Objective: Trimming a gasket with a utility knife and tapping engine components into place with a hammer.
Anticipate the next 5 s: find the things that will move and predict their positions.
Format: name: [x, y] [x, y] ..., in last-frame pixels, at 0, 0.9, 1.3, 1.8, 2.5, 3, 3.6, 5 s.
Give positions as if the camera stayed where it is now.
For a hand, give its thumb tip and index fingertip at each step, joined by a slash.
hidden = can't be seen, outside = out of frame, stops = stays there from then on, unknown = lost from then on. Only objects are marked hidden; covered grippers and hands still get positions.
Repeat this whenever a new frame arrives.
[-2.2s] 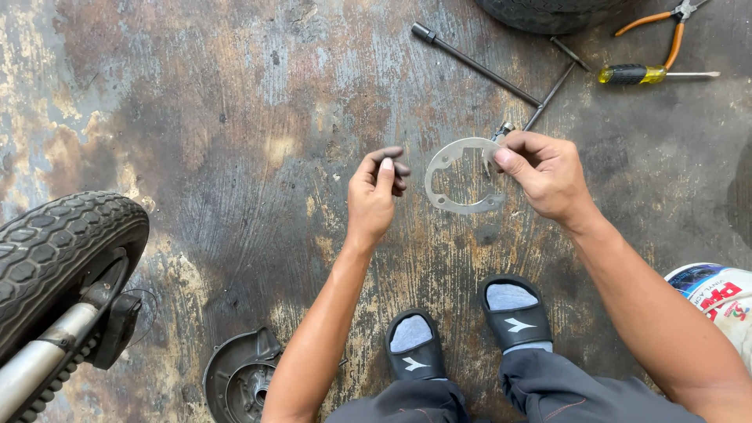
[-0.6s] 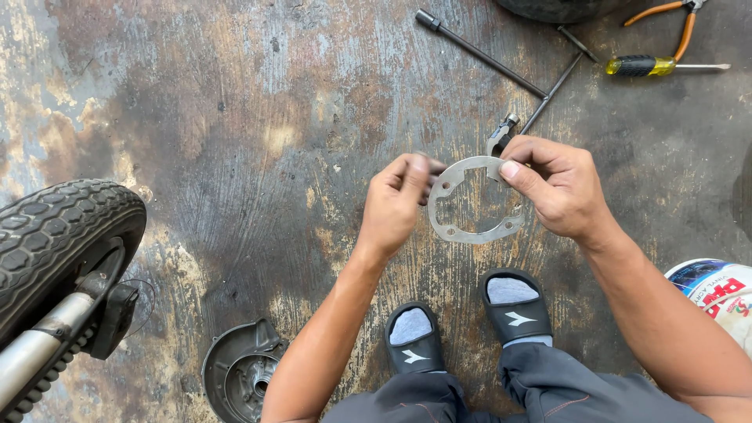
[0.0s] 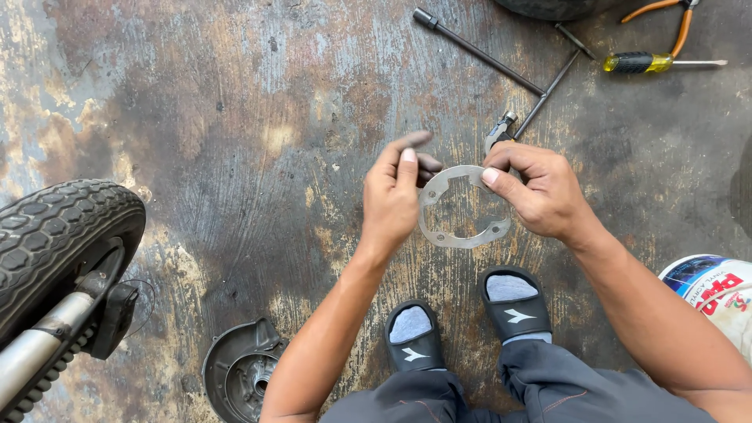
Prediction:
gray metal ring gasket: [465, 207] [472, 216] [470, 220] [477, 224] [466, 215] [457, 208] [456, 194] [463, 171]
left hand: [410, 153]/[433, 138] [457, 173]/[460, 186] [458, 179]/[460, 190] [462, 180]/[465, 195] [445, 169]/[452, 186] [433, 162]/[441, 176] [413, 154]/[440, 172] [479, 215]/[476, 218]
right hand: [488, 171]/[491, 192] [490, 159]/[497, 203] [488, 192]/[485, 188] [497, 157]/[487, 185] [508, 165]/[490, 174] [511, 214]/[502, 228] [507, 215]/[509, 225] [517, 204]/[501, 195]

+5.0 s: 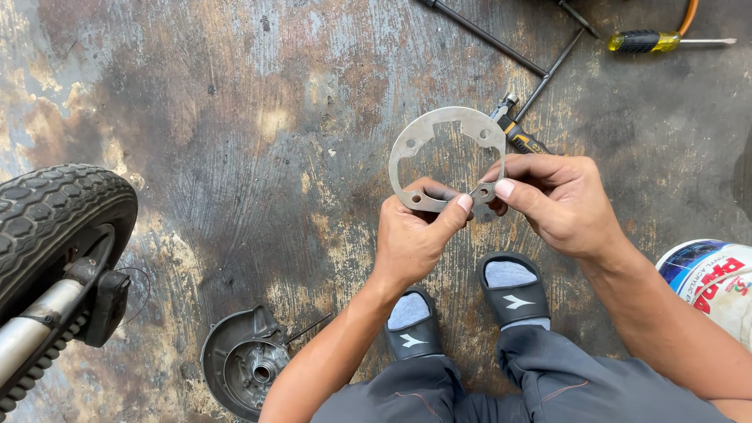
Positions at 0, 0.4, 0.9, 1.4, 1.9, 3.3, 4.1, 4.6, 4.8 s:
gray metal ring gasket: [448, 160] [451, 176] [456, 203] [420, 146] [421, 143] [429, 140] [414, 145] [442, 159] [440, 159]
small claw hammer with black and yellow handle: [519, 137] [519, 137] [519, 137] [498, 127] [512, 135] [511, 138] [487, 105] stops
left hand: [466, 204]/[463, 207] [466, 201]/[462, 187] [436, 173]/[441, 174] [412, 161]/[402, 150] [415, 153]/[397, 127] [408, 139]/[404, 133] [407, 154]/[395, 130] [414, 146]/[415, 140] [413, 147]/[414, 143]
right hand: [505, 190]/[489, 183] [494, 188]/[485, 175] [464, 170]/[471, 165] [490, 144]/[494, 130] [519, 153]/[521, 137] [515, 155]/[509, 125] [451, 140]/[449, 134] [457, 141]/[456, 139] [459, 142]/[459, 144]

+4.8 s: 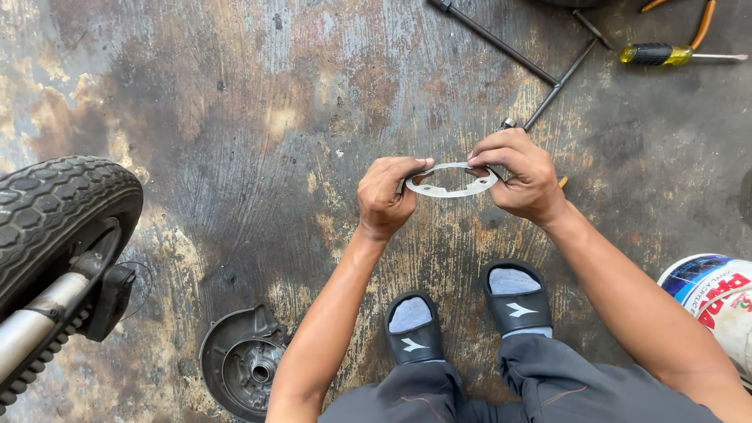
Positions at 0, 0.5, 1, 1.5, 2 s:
gray metal ring gasket: [451, 180] [451, 148] [452, 150] [455, 151] [465, 183]
left hand: [425, 167]/[427, 164] [435, 182]/[431, 169] [417, 169]/[431, 181] [392, 166]/[404, 159] [425, 178]/[429, 176]
right hand: [471, 163]/[472, 166] [481, 166]/[479, 174] [491, 157]/[479, 178] [488, 161]/[484, 183] [492, 164]/[483, 157]

